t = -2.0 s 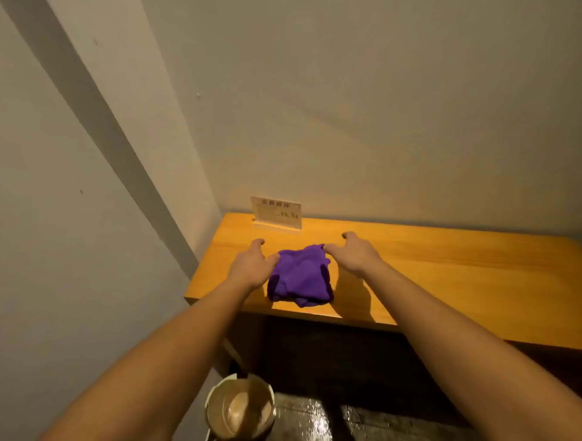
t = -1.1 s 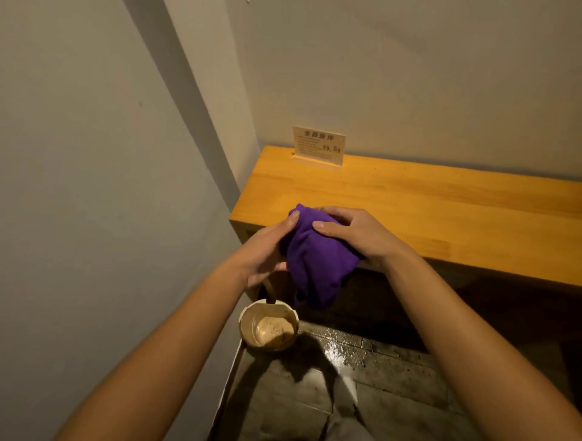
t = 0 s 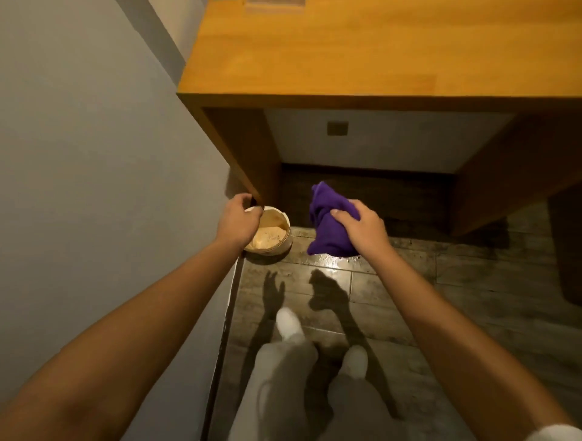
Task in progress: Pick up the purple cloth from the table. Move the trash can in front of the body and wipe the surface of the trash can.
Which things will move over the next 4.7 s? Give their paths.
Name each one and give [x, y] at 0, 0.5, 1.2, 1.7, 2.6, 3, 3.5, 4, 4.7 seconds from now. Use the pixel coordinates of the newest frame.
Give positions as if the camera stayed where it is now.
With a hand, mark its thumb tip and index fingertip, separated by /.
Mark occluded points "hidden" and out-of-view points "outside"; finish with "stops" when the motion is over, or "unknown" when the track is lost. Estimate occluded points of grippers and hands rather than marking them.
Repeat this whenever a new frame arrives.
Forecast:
purple cloth: [331, 220] [324, 229] [322, 232] [334, 232] [334, 237] [320, 233] [340, 237] [311, 235] [320, 229]
beige plastic trash can: [268, 232] [268, 232] [281, 233] [309, 246] [311, 244] [311, 244] [312, 242] [316, 243] [316, 240]
left hand: [259, 203]/[249, 192] [292, 232]/[283, 222] [288, 230]/[288, 229] [297, 239]/[302, 239] [298, 232]/[303, 240] [299, 229]/[304, 233] [296, 227]/[301, 232] [297, 223]/[306, 232] [305, 226]/[309, 226]
right hand: [334, 207]/[337, 199] [328, 223]/[332, 216] [327, 222]/[325, 220] [339, 222]/[337, 222] [333, 234]/[334, 229] [321, 233]/[324, 220] [340, 237]/[344, 229] [309, 240]/[309, 226] [321, 229]/[322, 217]

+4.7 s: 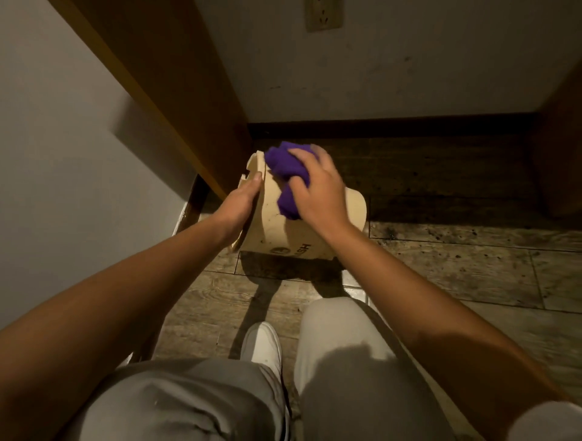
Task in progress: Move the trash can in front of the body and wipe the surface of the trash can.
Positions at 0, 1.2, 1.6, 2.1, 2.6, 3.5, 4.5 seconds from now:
purple cloth: [288, 173] [287, 186] [360, 195] [326, 194] [362, 185] [320, 212] [275, 202]
beige plastic trash can: [293, 218] [292, 222] [296, 217] [286, 216] [294, 210] [282, 245] [270, 221]
left hand: [259, 174]/[272, 183] [255, 173]/[268, 184] [263, 169]/[267, 179] [251, 178]/[261, 182] [258, 178]/[264, 178] [245, 194]/[253, 205] [241, 188]/[255, 190]
right hand: [294, 175]/[295, 149] [287, 192]/[291, 171] [361, 193]/[370, 179] [326, 200]/[334, 188] [374, 172]/[380, 162] [317, 211]/[319, 206] [273, 214]/[273, 196]

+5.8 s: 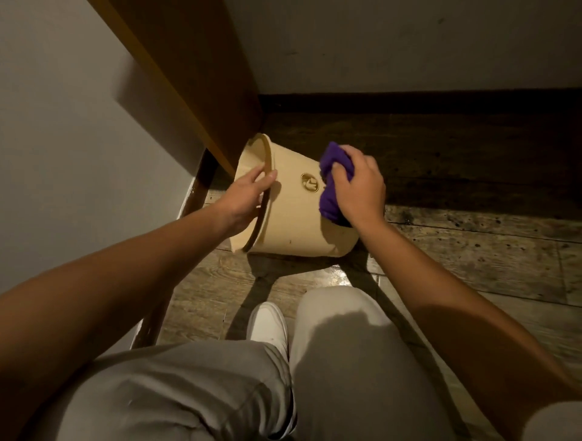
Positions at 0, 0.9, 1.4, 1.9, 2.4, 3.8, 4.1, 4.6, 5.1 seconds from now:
purple cloth: [334, 180] [355, 187] [318, 194] [374, 208] [282, 166] [342, 183] [371, 188] [285, 180] [369, 223]
beige plastic trash can: [294, 200] [291, 206] [287, 205] [292, 203] [300, 207] [291, 197] [297, 196] [307, 201] [304, 209]
left hand: [271, 175]/[273, 171] [261, 175]/[266, 181] [256, 165]/[259, 171] [258, 167]/[263, 178] [264, 155]/[281, 159] [249, 156]/[253, 161] [256, 148]/[256, 155] [260, 152]/[282, 170] [250, 151]/[257, 168]
right hand: [339, 163]/[342, 149] [359, 169]/[364, 159] [316, 195]/[323, 181] [378, 197]/[389, 186] [277, 165]/[278, 148] [342, 191]/[345, 169] [376, 185]/[382, 167] [283, 191]/[284, 164] [378, 209]/[389, 193]

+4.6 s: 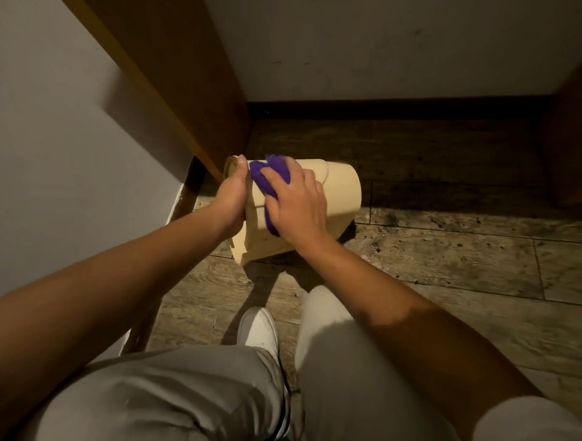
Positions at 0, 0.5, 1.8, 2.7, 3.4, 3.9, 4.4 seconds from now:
purple cloth: [271, 185] [355, 226] [359, 229] [377, 251] [333, 218] [287, 195] [327, 206]
beige plastic trash can: [293, 206] [291, 214] [289, 220] [293, 220] [289, 224] [285, 228] [280, 216]
left hand: [245, 158]/[268, 175] [236, 158]/[244, 174] [250, 182]/[250, 182] [273, 175]/[279, 174] [275, 195]/[278, 194] [272, 225]/[281, 222] [249, 195]/[262, 207]
right hand: [269, 196]/[270, 169] [363, 212]/[373, 196] [365, 209]/[373, 202] [372, 214]/[379, 215] [331, 184]/[329, 190] [281, 156]/[281, 134] [324, 206]/[323, 196]

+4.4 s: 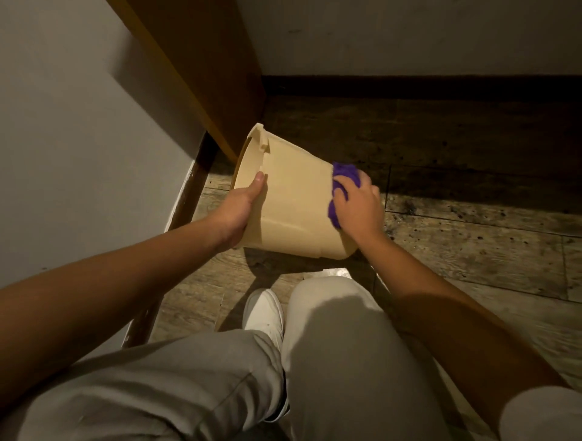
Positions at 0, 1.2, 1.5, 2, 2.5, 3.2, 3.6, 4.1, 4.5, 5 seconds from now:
purple cloth: [342, 189] [299, 178] [354, 200] [284, 151] [368, 216] [376, 216] [360, 228] [311, 187] [337, 224] [291, 244]
beige plastic trash can: [293, 197] [284, 195] [286, 196] [290, 198] [293, 190] [294, 183] [295, 171] [268, 189] [249, 184] [220, 176]
left hand: [261, 173]/[274, 187] [254, 169]/[267, 174] [245, 170]/[256, 177] [272, 150]/[290, 154] [280, 150]/[290, 148] [259, 123]/[263, 132] [266, 167]/[266, 170] [261, 145]/[263, 144] [229, 139]/[229, 138] [270, 186]/[266, 184]
right hand: [339, 189]/[339, 179] [295, 178]/[300, 159] [351, 197]/[359, 182] [280, 141]/[286, 116] [371, 205]/[380, 195] [370, 217]/[382, 201] [359, 205]/[369, 193] [303, 179]/[311, 152] [328, 205]/[340, 191] [264, 227]/[276, 217]

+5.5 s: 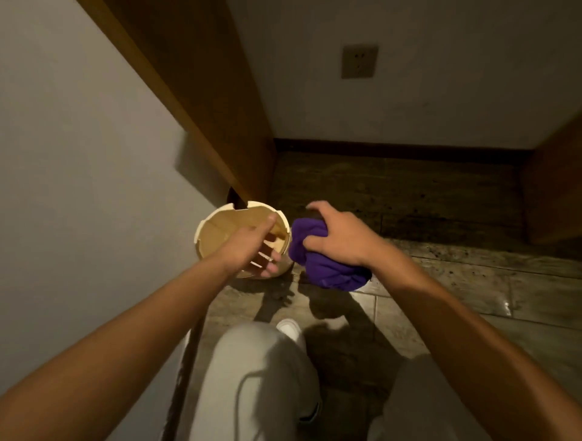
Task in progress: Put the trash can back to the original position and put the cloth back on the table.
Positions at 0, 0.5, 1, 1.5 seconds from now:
purple cloth: [326, 259] hidden hidden outside

